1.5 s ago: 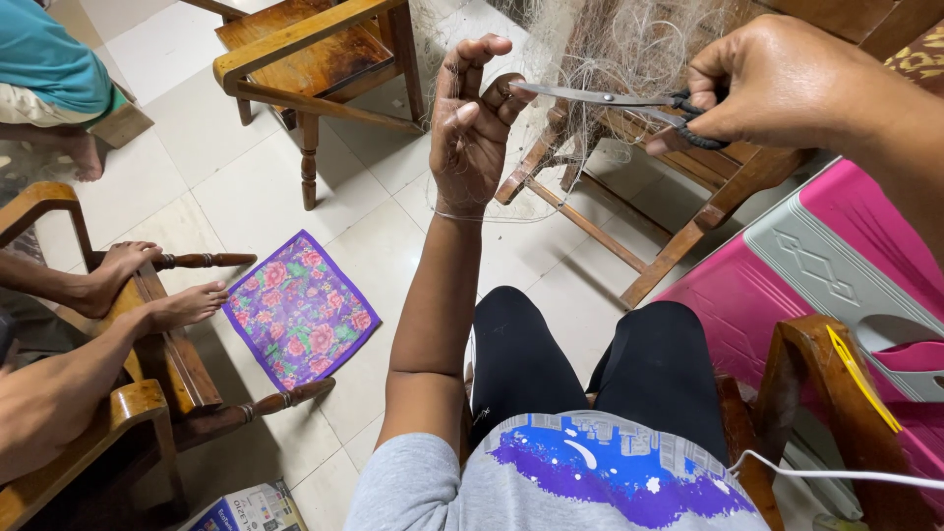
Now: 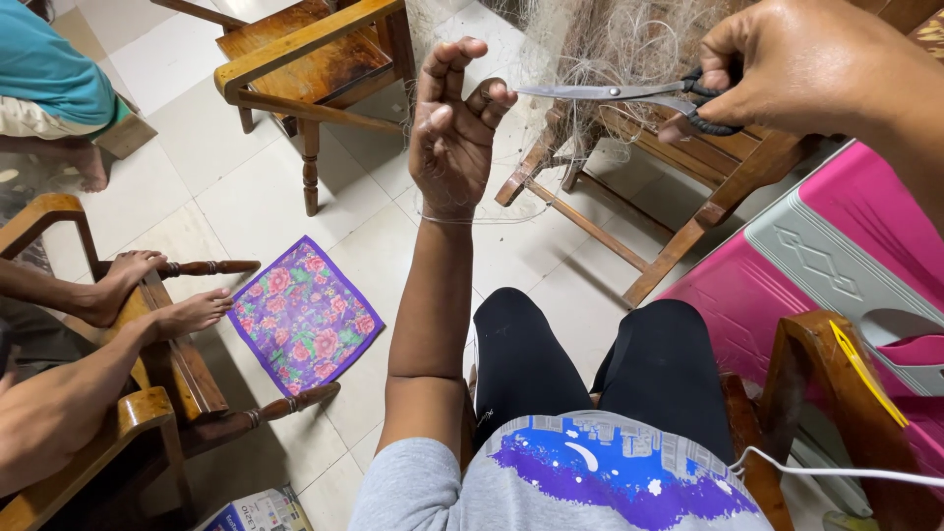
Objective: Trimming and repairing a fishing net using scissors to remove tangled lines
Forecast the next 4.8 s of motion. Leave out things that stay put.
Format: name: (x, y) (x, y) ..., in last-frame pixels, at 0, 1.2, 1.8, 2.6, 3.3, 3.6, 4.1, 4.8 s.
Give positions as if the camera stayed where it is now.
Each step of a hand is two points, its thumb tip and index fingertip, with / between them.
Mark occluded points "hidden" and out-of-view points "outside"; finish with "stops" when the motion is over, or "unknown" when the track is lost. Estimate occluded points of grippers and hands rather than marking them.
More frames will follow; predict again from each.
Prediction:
black-handled metal scissors: (634, 93) (751, 120) (737, 212) (650, 262) (700, 211) (704, 205) (706, 203) (709, 183)
tangled translucent fishing net: (612, 62) (641, 63) (665, 66) (672, 61) (661, 67) (665, 62) stops
left hand: (447, 110)/(455, 48) (415, 62)/(449, 5) (504, 95)/(514, 22) (622, 115)/(629, 100) (542, 107)/(548, 115) (522, 108)/(534, 120) (530, 108)/(536, 120) (513, 104)/(516, 117)
right hand: (708, 120)/(734, 102) (696, 183)/(667, 169) (683, 267)/(666, 234) (620, 297)/(640, 254) (662, 258)/(660, 230) (665, 254)/(661, 228) (671, 253)/(669, 224) (677, 249)/(675, 210)

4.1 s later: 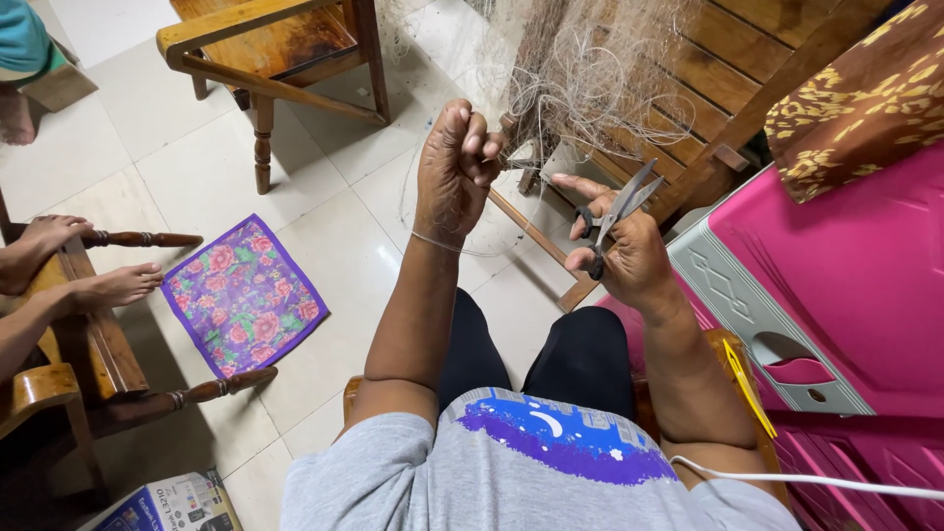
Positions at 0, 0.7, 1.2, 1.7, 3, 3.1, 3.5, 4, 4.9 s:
black-handled metal scissors: (609, 220) (611, 201) (601, 152) (603, 128) (579, 139) (580, 140) (581, 138) (591, 139) (618, 146)
tangled translucent fishing net: (584, 81) (586, 82) (570, 89) (568, 82) (585, 59) (586, 60) (587, 57) (584, 63) (584, 70)
left hand: (458, 109)/(465, 121) (443, 103)/(448, 115) (416, 90)/(425, 90) (425, 95)/(434, 99) (473, 121)/(474, 132) (474, 120)/(473, 132) (478, 123)/(477, 135) (472, 112)/(476, 123) (474, 117)/(482, 120)
right hand: (571, 264)/(579, 236) (575, 261)/(583, 223) (556, 219)/(563, 200) (567, 203)/(568, 186) (600, 203)/(655, 179) (612, 197)/(658, 176) (599, 199)/(661, 172) (611, 193)/(658, 172) (593, 216)/(588, 215)

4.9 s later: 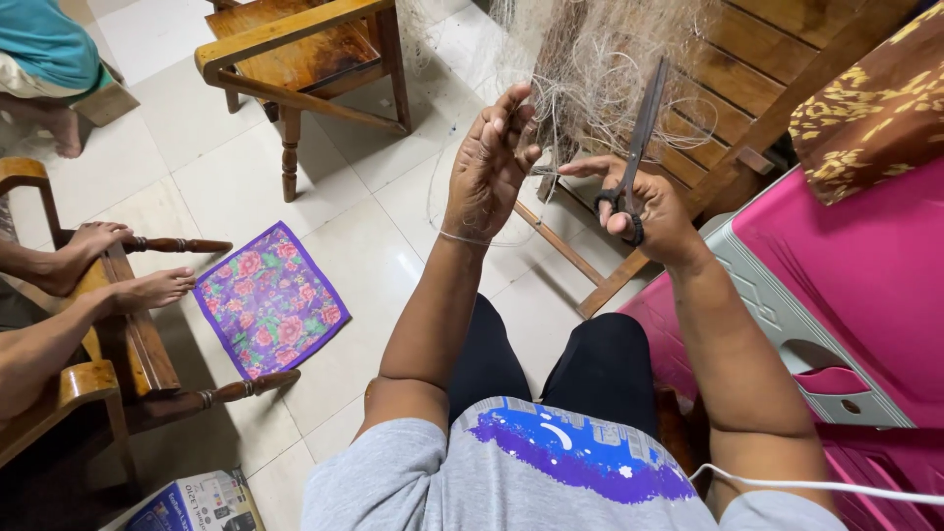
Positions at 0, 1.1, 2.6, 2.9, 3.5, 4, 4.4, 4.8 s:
black-handled metal scissors: (636, 155) (633, 149) (629, 188) (583, 203) (583, 204) (569, 192) (559, 194) (575, 219)
tangled translucent fishing net: (602, 81) (607, 82) (608, 87) (610, 82) (627, 84) stops
left hand: (493, 128)/(502, 130) (507, 137)/(513, 146) (459, 129)/(469, 136) (470, 136)/(478, 142) (497, 149)/(500, 154) (491, 147)/(497, 156) (486, 147)/(495, 154) (478, 148)/(482, 154)
right hand: (610, 224)/(606, 222) (647, 205)/(710, 182) (620, 257)/(621, 247) (582, 269)/(582, 271) (570, 262)/(586, 264) (557, 245)/(577, 250) (550, 250)/(576, 253) (566, 281)/(589, 278)

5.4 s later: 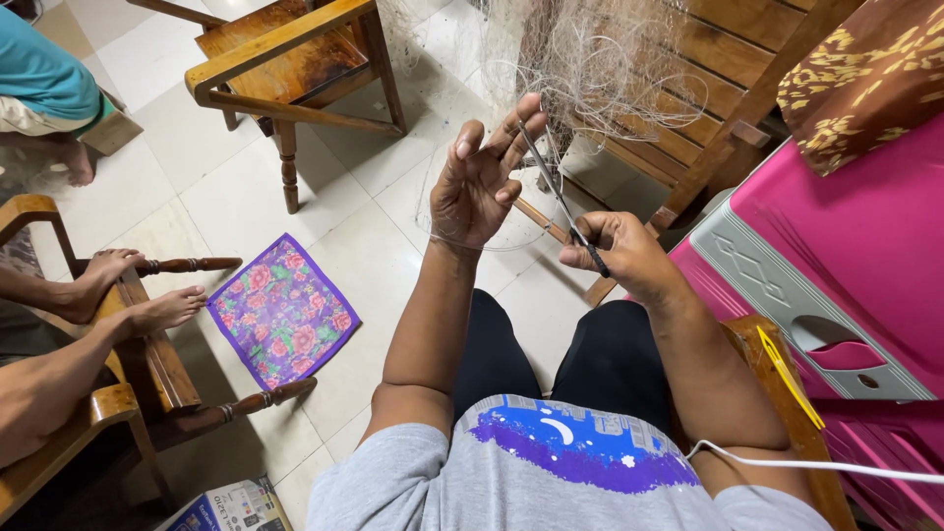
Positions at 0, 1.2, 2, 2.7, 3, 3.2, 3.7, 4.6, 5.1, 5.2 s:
black-handled metal scissors: (559, 199) (587, 190) (684, 223) (709, 221) (721, 229) (714, 227) (707, 222) (691, 192) (679, 212) (642, 233)
tangled translucent fishing net: (593, 66) (571, 91) (587, 116) (582, 101) (593, 99) (591, 98) (580, 98) (567, 77) (552, 84) (548, 86)
left hand: (458, 153)/(465, 158) (429, 154)/(435, 160) (441, 161)/(493, 146) (469, 170)/(523, 158) (500, 181)/(510, 142) (527, 199)/(511, 187) (515, 210)/(517, 182) (460, 232)/(565, 154) (461, 243)/(549, 158) (465, 241)/(535, 165)
right hand: (557, 257)/(593, 253) (567, 239)/(561, 238) (645, 267)/(633, 264) (647, 271)/(650, 260) (663, 264)/(667, 256) (652, 262)/(657, 257) (643, 261)/(654, 257) (650, 237)/(637, 242) (626, 255)/(628, 259) (606, 282)/(616, 285)

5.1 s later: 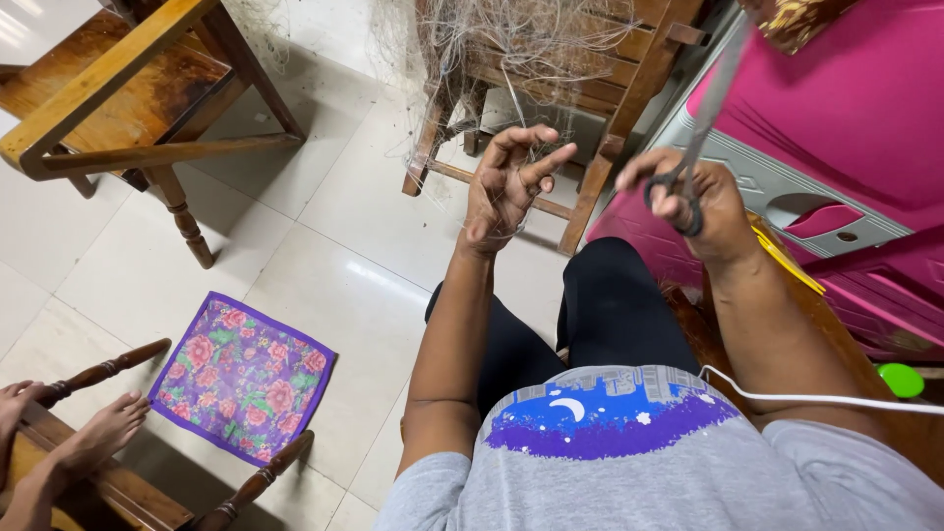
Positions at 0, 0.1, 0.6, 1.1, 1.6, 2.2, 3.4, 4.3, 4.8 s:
black-handled metal scissors: (693, 148) (654, 180) (594, 234) (585, 222) (585, 221) (585, 219) (595, 215) (652, 169) (507, 121)
tangled translucent fishing net: (509, 44) (507, 48) (510, 47) (508, 49) (506, 50) (501, 53) (513, 43) (500, 74) (507, 71)
left hand: (460, 252)/(523, 129) (466, 249)/(513, 141) (471, 244)/(532, 139) (469, 245)/(529, 127) (463, 240)/(523, 120) (483, 227)/(532, 124) (471, 251)/(521, 123) (483, 233)/(514, 138) (509, 249)/(509, 110)
right hand: (655, 210)/(645, 211) (636, 243)/(638, 241) (600, 290)/(605, 296) (589, 275)/(594, 285) (590, 274)/(591, 283) (596, 275)/(595, 288) (598, 261)/(603, 279) (640, 235)/(643, 243) (525, 186)/(552, 190)

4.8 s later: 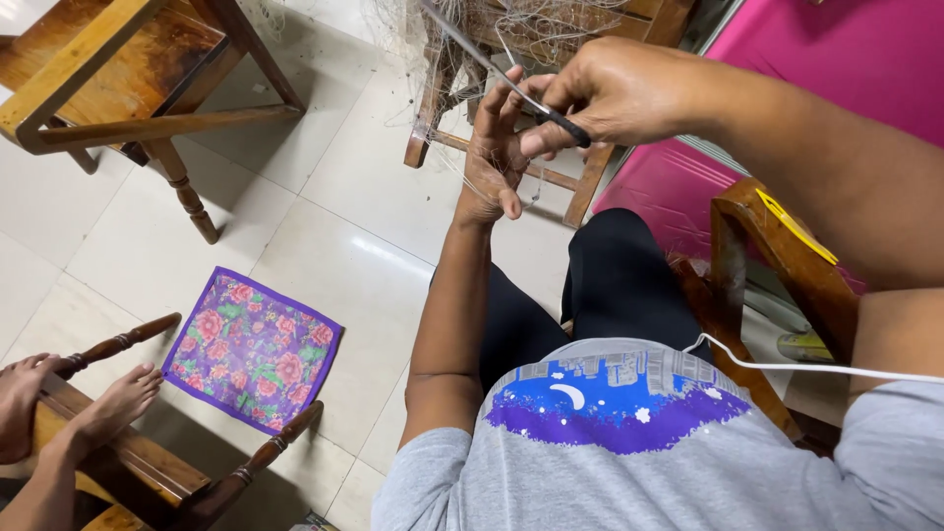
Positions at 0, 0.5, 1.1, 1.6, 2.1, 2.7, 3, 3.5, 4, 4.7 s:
black-handled metal scissors: (509, 81) (559, 2) outside (488, 90) (487, 166) (478, 88) (484, 81) (498, 43) (519, 72) (611, 62)
tangled translucent fishing net: (509, 27) (481, 12) (478, 8) (493, 17) (499, 22) (463, 21) (460, 19) (470, 3) (499, 9) (503, 18)
left hand: (511, 219)/(511, 71) (488, 195)/(510, 122) (489, 205)/(537, 102) (486, 207)/(511, 60) (487, 186)/(522, 53) (485, 196)/(515, 81) (492, 203)/(502, 130) (506, 196)/(519, 88) (500, 211)/(510, 91) (479, 216)/(499, 71)
right hand: (527, 152)/(556, 156) (529, 53)/(536, 87) (510, 49)/(530, 57) (534, 118)/(506, 101) (552, 148)/(505, 147) (544, 92)/(514, 77) (561, 76)/(518, 56) (575, 44)/outside (580, 91)/(561, 65) (632, 159)/(635, 117)

